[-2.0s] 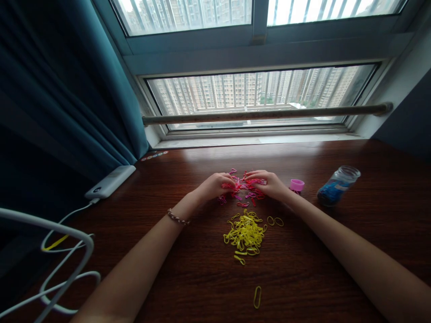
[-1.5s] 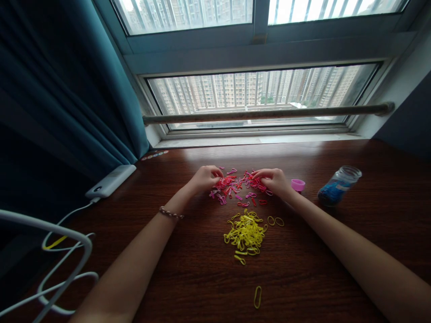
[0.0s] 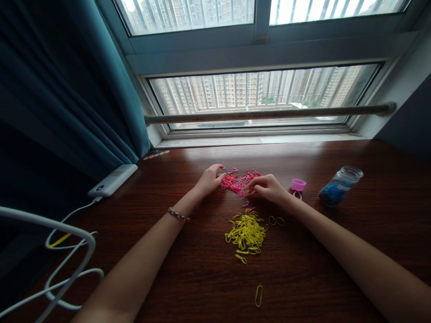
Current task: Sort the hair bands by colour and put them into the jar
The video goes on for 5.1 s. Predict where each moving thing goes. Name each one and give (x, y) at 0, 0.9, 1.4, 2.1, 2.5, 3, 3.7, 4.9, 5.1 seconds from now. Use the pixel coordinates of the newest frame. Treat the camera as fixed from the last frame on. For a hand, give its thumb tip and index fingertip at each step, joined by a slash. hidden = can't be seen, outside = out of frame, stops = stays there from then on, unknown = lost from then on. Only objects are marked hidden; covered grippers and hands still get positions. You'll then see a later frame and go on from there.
left hand: (226, 173)/(227, 169) (231, 179)/(232, 176) (231, 180)/(233, 176) (231, 180)/(233, 176) (231, 181)/(233, 176) (231, 181)/(233, 177) (234, 181)/(234, 178) (222, 176)/(220, 173) (219, 176)/(213, 181)
right hand: (255, 190)/(248, 193) (252, 205)/(247, 204) (250, 211)/(245, 212) (250, 206)/(243, 213) (249, 206)/(245, 207) (252, 211)/(250, 212) (254, 178)/(250, 172) (260, 170)/(255, 166) (265, 172)/(266, 176)

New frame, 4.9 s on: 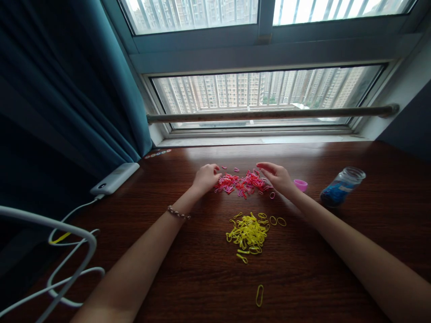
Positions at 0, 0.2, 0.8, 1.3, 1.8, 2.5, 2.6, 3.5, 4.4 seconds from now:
left hand: (224, 175)/(222, 173) (221, 175)/(215, 180) (228, 170)/(228, 167) (241, 188)/(242, 181) (226, 166)/(228, 165) (224, 165)/(229, 165) (224, 166)/(229, 165) (224, 173)/(228, 167) outside
right hand: (262, 170)/(257, 166) (267, 172)/(268, 176) (260, 174)/(255, 172) (252, 188)/(247, 186) (265, 172)/(260, 169) (261, 176)/(256, 166) (260, 177)/(256, 165) (251, 193)/(249, 197) outside/(255, 317)

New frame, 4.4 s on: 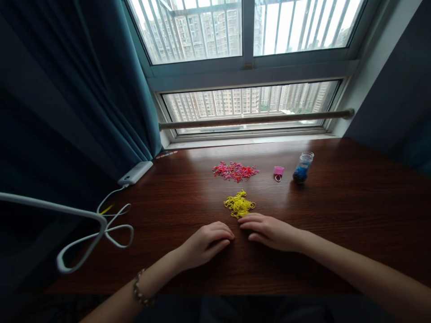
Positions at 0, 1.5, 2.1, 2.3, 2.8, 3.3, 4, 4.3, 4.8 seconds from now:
clear jar: (303, 168) (274, 190) (271, 197) (271, 198) (271, 198) (270, 196) (271, 195) (270, 195) (251, 180)
bunch of yellow hair bands: hidden (242, 193) (250, 190) (251, 188) (253, 188) (256, 184) (260, 187) (261, 191) (247, 176)
left hand: (229, 242)/(239, 242) (241, 192)/(243, 192) (251, 190)/(253, 189) (253, 190)/(255, 187) (252, 188)/(253, 188) (253, 184)/(252, 179) (255, 185)/(253, 181) (253, 181)/(254, 175) (257, 185)/(253, 172)
right hand: (251, 241)/(239, 232) (273, 199)/(271, 183) (271, 206)/(266, 190) (271, 209)/(266, 192) (270, 209)/(265, 193) (270, 206)/(267, 193) (270, 205)/(267, 190) (270, 206)/(267, 191) (256, 199)/(256, 183)

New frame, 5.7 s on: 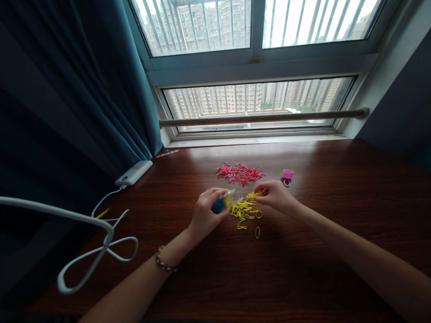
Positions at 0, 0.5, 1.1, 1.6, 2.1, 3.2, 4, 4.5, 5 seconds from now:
clear jar: (225, 201) (233, 208) (232, 207) (229, 204) (227, 204) (276, 176) (297, 186) stops
bunch of yellow hair bands: (253, 196) (249, 200) (243, 200) (233, 200) (232, 201) (278, 174) (299, 184) stops
left hand: (230, 207)/(230, 194) (235, 214)/(236, 198) (235, 213)/(234, 198) (234, 210)/(231, 196) (234, 209)/(230, 195) (253, 178)/(252, 172) (251, 189)/(251, 185) (257, 181)/(258, 180) (250, 185)/(250, 185)
right hand: (255, 199)/(253, 198) (247, 204)/(248, 198) (246, 202)/(247, 196) (249, 201)/(244, 185) (249, 206)/(239, 193) (275, 187)/(275, 171) (297, 196)/(297, 183) stops

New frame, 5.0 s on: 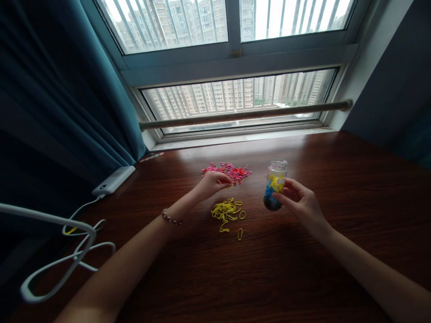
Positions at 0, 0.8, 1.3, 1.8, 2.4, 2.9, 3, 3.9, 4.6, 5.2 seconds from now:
clear jar: (275, 185) (272, 190) (263, 204) (259, 211) (260, 212) (259, 211) (260, 211) (247, 221) (182, 205) (185, 208)
bunch of yellow hair bands: hidden (227, 207) (231, 206) (237, 206) (242, 206) (241, 205) (243, 206) (236, 216) (178, 201) (187, 205)
left hand: (233, 186)/(233, 186) (230, 227)/(232, 207) unknown
right hand: (275, 196)/(276, 183) (271, 200)/(272, 186) (267, 215)/(260, 199) (267, 221)/(255, 204) (264, 223)/(255, 206) (264, 223)/(256, 205) (263, 224)/(255, 206) (253, 239)/(245, 215) (233, 245)/(231, 203) (229, 216)/(227, 217)

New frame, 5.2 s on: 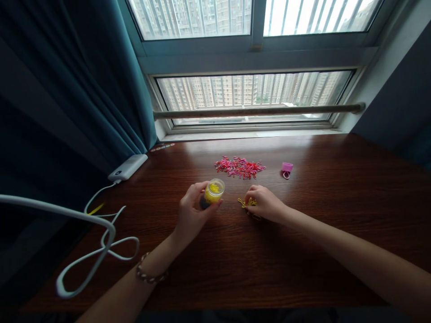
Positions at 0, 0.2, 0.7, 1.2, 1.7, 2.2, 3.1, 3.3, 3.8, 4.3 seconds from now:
clear jar: (212, 194) (213, 194) (217, 196) (219, 198) (224, 204) (221, 202) (219, 204) (217, 204) (226, 202) (261, 183)
pile of yellow hair bands: (249, 205) (246, 204) (257, 211) (249, 212) (236, 199) (230, 198) (225, 202) (220, 206) (228, 201) (262, 181)
bunch of yellow hair bands: (213, 191) (215, 193) (219, 195) (221, 198) hidden hidden hidden hidden hidden hidden
left hand: (219, 201)/(212, 185) (221, 200)/(215, 186) (223, 202)/(218, 189) (224, 203)/(221, 190) (229, 209)/(226, 196) (228, 208)/(224, 194) (229, 210)/(225, 194) (226, 208)/(223, 193) (234, 209)/(228, 195) (269, 188)/(265, 175)
right hand: (248, 205)/(246, 206) (242, 208)/(239, 205) (260, 224)/(245, 204) (254, 212)/(250, 213) (239, 200)/(237, 198) (238, 194)/(232, 196) (234, 213)/(226, 189) (227, 211)/(217, 183) (236, 207)/(230, 177) (276, 181)/(276, 160)

